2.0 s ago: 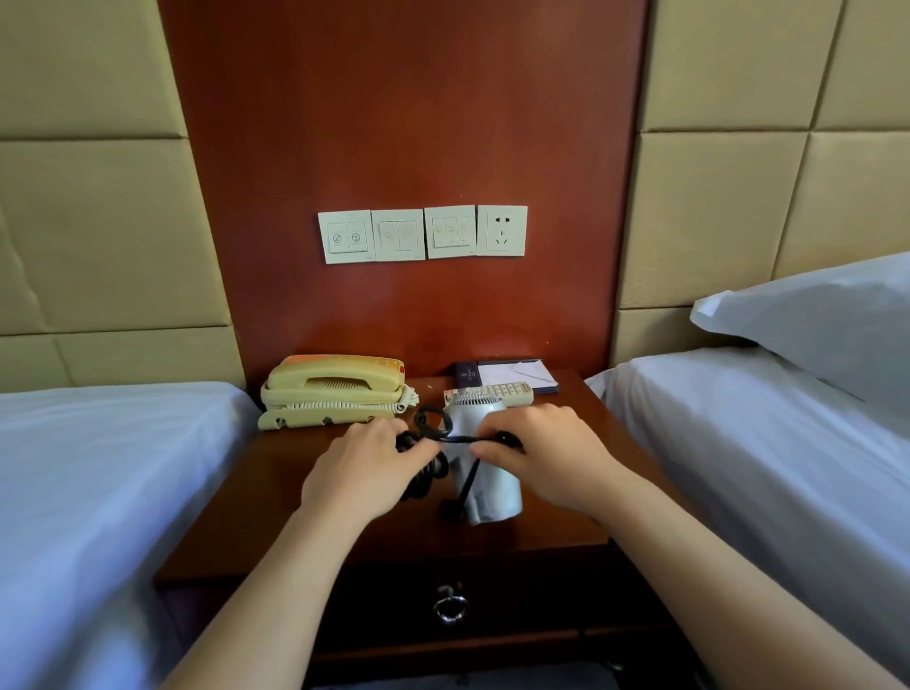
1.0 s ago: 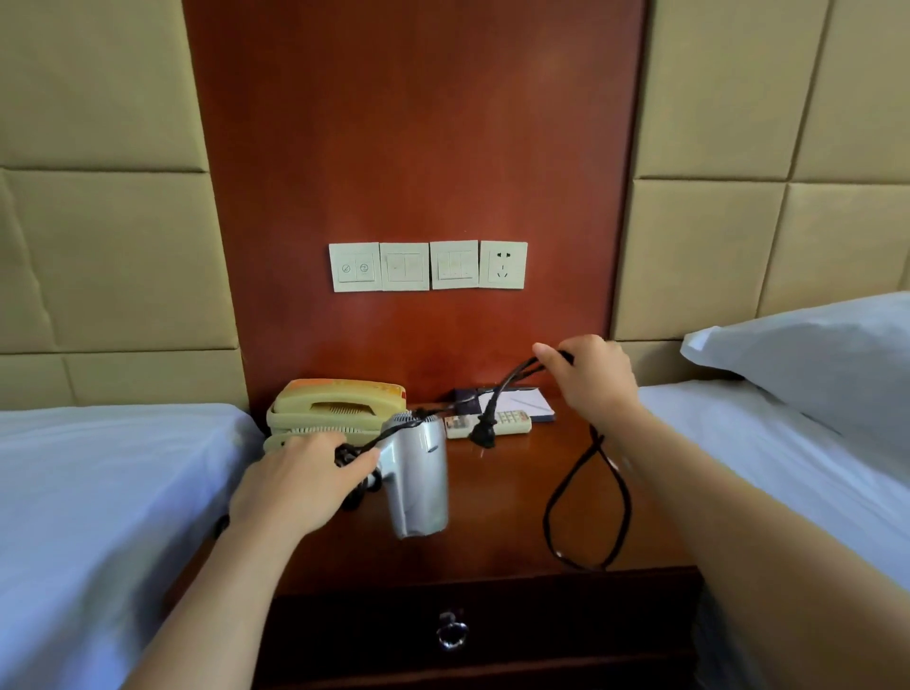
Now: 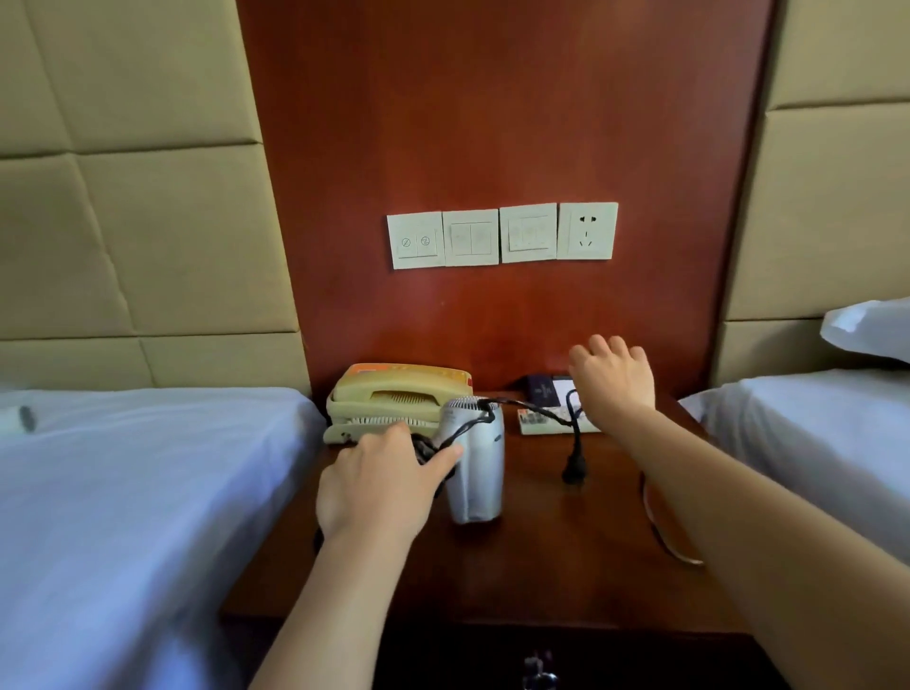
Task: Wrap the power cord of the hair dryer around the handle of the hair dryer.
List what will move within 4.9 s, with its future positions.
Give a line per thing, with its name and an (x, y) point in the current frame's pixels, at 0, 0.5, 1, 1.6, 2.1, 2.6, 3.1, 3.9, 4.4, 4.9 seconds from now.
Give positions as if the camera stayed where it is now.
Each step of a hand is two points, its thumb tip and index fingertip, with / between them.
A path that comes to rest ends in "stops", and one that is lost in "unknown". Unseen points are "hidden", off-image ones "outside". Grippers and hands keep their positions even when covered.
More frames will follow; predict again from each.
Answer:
silver hair dryer with black cord: (452, 458) (470, 456) (512, 452) (578, 505) (595, 542) (508, 429) (463, 415) (596, 513) (605, 533) (564, 538)
left hand: (457, 437)/(408, 442) (473, 435)/(416, 439) (507, 444)/(461, 443) (547, 458)/(511, 471) (561, 501)/(549, 541) (478, 425)/(538, 482) (431, 423)/(486, 463) (592, 477)/(548, 495) (584, 496)/(557, 503) (535, 495)/(511, 507)
right hand: (583, 375)/(577, 353) (511, 425)/(517, 439) (533, 460)/(533, 498) (673, 406)/(725, 459) (669, 402)/(721, 447) (607, 462)/(666, 497) (579, 488)/(619, 501) (578, 445)/(616, 463) (563, 470)/(601, 486) (625, 479)/(673, 481)

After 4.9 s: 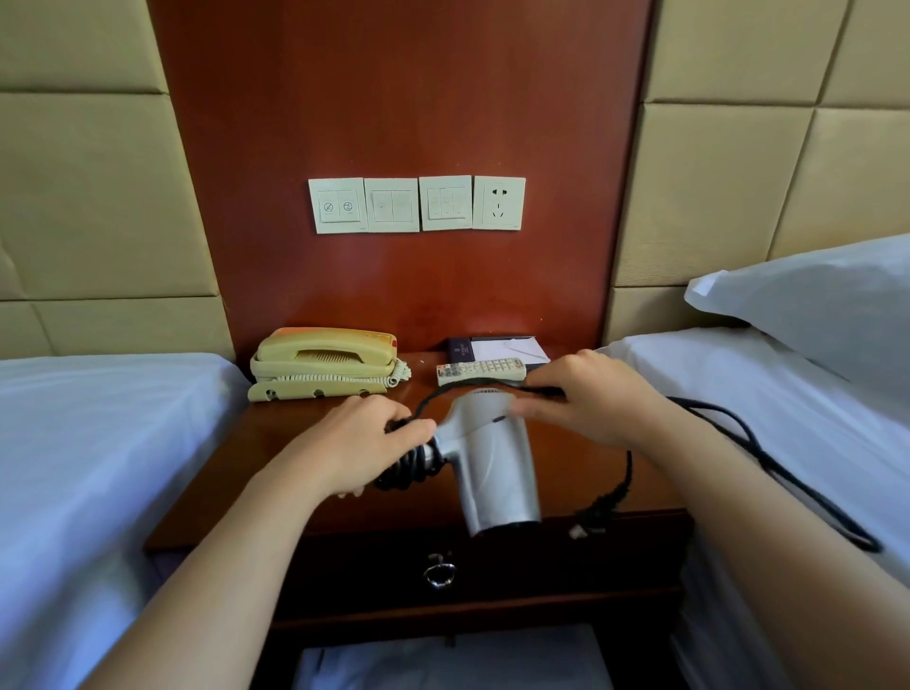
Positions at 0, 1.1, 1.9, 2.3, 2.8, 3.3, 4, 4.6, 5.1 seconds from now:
silver hair dryer with black cord: (455, 450) (426, 376) (482, 414) (464, 460) (506, 460) (493, 447) (468, 456) (445, 439) (426, 420)
left hand: (432, 417)/(415, 432) (400, 361)/(429, 424) (447, 388)/(451, 451) (455, 396)/(451, 461) (492, 453)/(466, 447) (455, 417)/(432, 453) (447, 424)/(403, 461) (440, 449)/(401, 470) (410, 420)/(393, 460)
right hand: (500, 398)/(540, 401) (483, 458)/(501, 454) (445, 447)/(459, 419) (444, 467)/(477, 441) (477, 433)/(505, 420) (559, 386)/(571, 391) (597, 393)/(594, 413) (539, 449)/(508, 410) (488, 411)/(501, 382)

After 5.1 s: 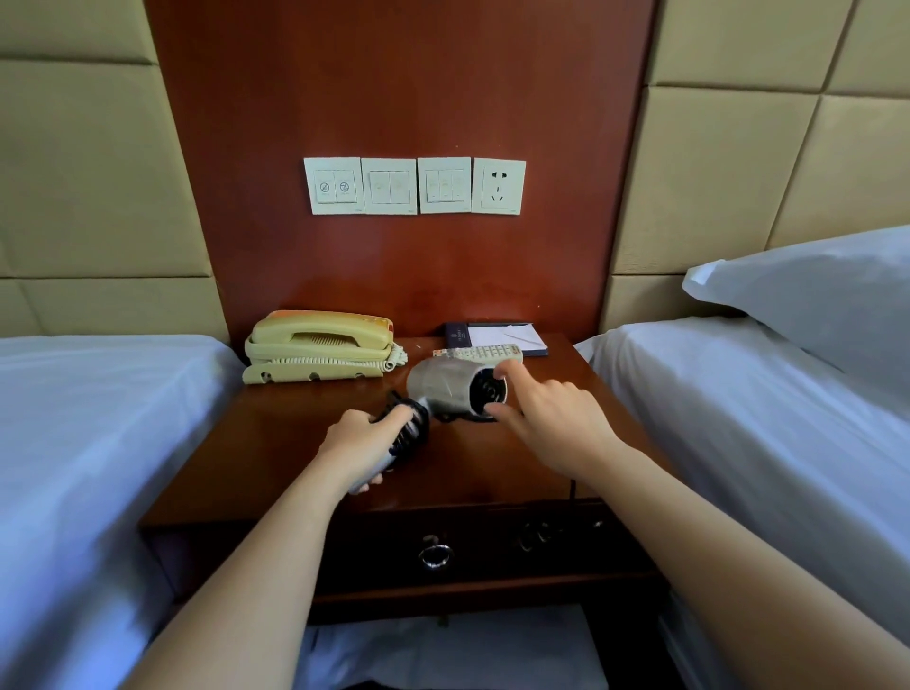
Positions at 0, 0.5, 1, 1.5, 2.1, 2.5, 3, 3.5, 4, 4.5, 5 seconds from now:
silver hair dryer with black cord: (422, 404) (417, 363) (448, 356) (450, 357) (499, 449) (512, 462) (522, 452) (477, 366) (471, 407) (481, 412) (484, 436)
left hand: (407, 404)/(389, 443) (396, 371)/(407, 419) (428, 355)/(450, 411) (434, 357)/(427, 388) (474, 409)/(459, 446) (501, 463)/(474, 440) (490, 427)/(482, 458) (449, 363)/(463, 421) (458, 395)/(439, 441) (468, 469)/(454, 431) (512, 456)/(466, 453)
right hand: (485, 395)/(499, 366) (502, 417)/(502, 443) (481, 425)/(482, 443) (478, 411)/(504, 431) (484, 379)/(485, 385) (491, 397)/(532, 400) (551, 380)/(591, 403) (511, 421)/(543, 450) (484, 470)/(475, 461) (493, 452)/(486, 470) (485, 413)/(487, 433)

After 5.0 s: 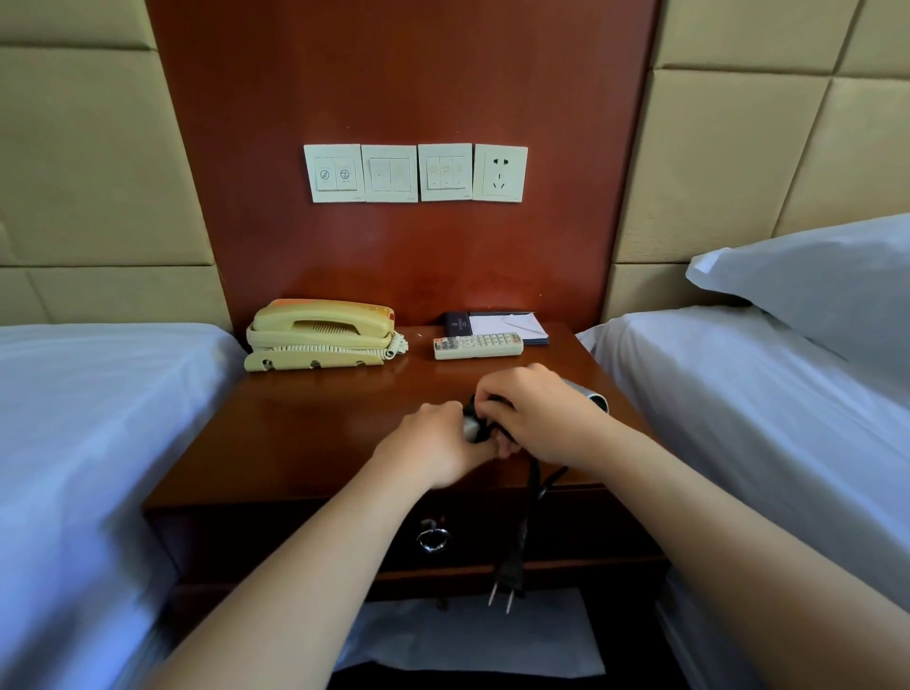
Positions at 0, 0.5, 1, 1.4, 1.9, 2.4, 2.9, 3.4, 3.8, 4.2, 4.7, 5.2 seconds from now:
silver hair dryer with black cord: (481, 421) (519, 417) (519, 424) (475, 338) (454, 318) (462, 316) (471, 313) (423, 308) (446, 354) (492, 413) (538, 449) (542, 455)
left hand: (508, 442)/(463, 439) (477, 402)/(453, 432) (455, 391)/(428, 418) (433, 371)/(458, 399) (433, 323)/(455, 375) (439, 322)/(454, 375) (444, 322)/(449, 370) (425, 324)/(423, 368) (400, 340)/(401, 394) (486, 355)/(447, 430) (493, 399)/(466, 442) (475, 397)/(441, 425)
right hand: (482, 398)/(484, 418) (561, 330)/(585, 361) (642, 342)/(665, 372) (607, 385)/(614, 400) (547, 414)/(541, 408) (528, 390)/(502, 369) (521, 383)/(527, 411) (494, 449)/(485, 467) (461, 388)/(476, 382) (484, 372)/(496, 390) (464, 391)/(499, 407) (556, 344)/(582, 378)

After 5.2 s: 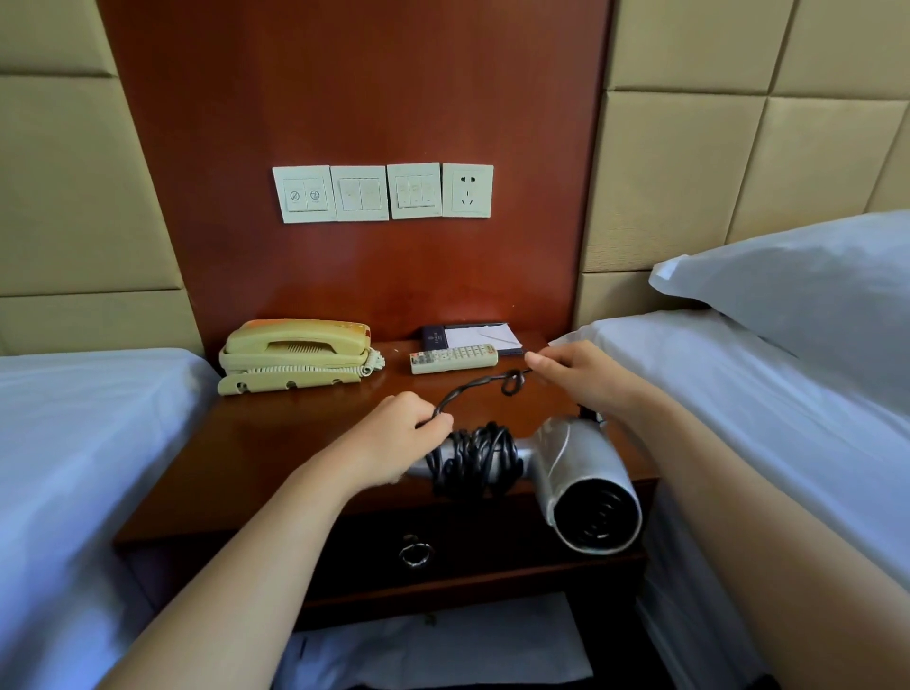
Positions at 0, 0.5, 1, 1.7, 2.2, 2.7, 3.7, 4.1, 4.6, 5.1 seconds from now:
silver hair dryer with black cord: (518, 464) (426, 346) (433, 405) (507, 457) (453, 366) (438, 407) (415, 417) (415, 420) (419, 420) (442, 417)
left hand: (451, 410)/(418, 440) (366, 378)/(377, 399) (397, 372)/(384, 424) (455, 392)/(439, 450) (420, 368)/(433, 404) (414, 422)/(434, 457) (397, 415)/(386, 433) (399, 407)/(391, 426) (400, 407)/(400, 424) (428, 405)/(423, 428)
right hand: (526, 355)/(552, 386) (501, 422)/(540, 450) (425, 401)/(445, 407) (505, 399)/(500, 411) (474, 411)/(476, 419) (479, 392)/(474, 398) (456, 399)/(443, 400) (437, 401)/(438, 425) (424, 411)/(435, 445) (458, 401)/(472, 410)

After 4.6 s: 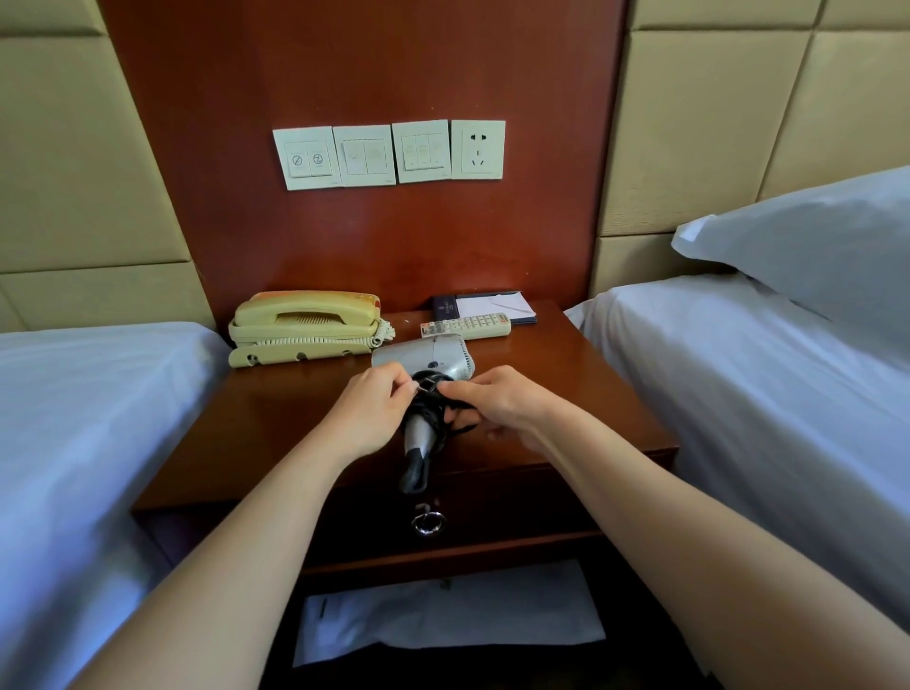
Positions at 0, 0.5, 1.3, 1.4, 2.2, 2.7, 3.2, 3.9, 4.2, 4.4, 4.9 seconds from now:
silver hair dryer with black cord: (429, 390) (453, 386) (469, 384) (474, 382) (489, 395) (495, 395) (505, 399) (505, 383) (508, 382) (506, 383) (494, 386)
left hand: (410, 377)/(410, 394) (438, 374)/(434, 398) (452, 363)/(447, 387) (457, 362)/(454, 385) (465, 390)/(461, 408) (497, 373)/(483, 364) (500, 379)/(494, 394) (490, 365)/(488, 378) (497, 360)/(488, 373) (494, 359)/(487, 370) (473, 378)/(491, 374)
right hand: (434, 380)/(445, 415) (469, 370)/(483, 379) (479, 378)/(511, 398) (484, 377)/(519, 397) (532, 369)/(540, 407) (526, 371)/(547, 413) (520, 373)/(529, 399) (502, 390)/(538, 406) (505, 384)/(520, 378) (504, 384)/(519, 381) (503, 384)/(518, 388)

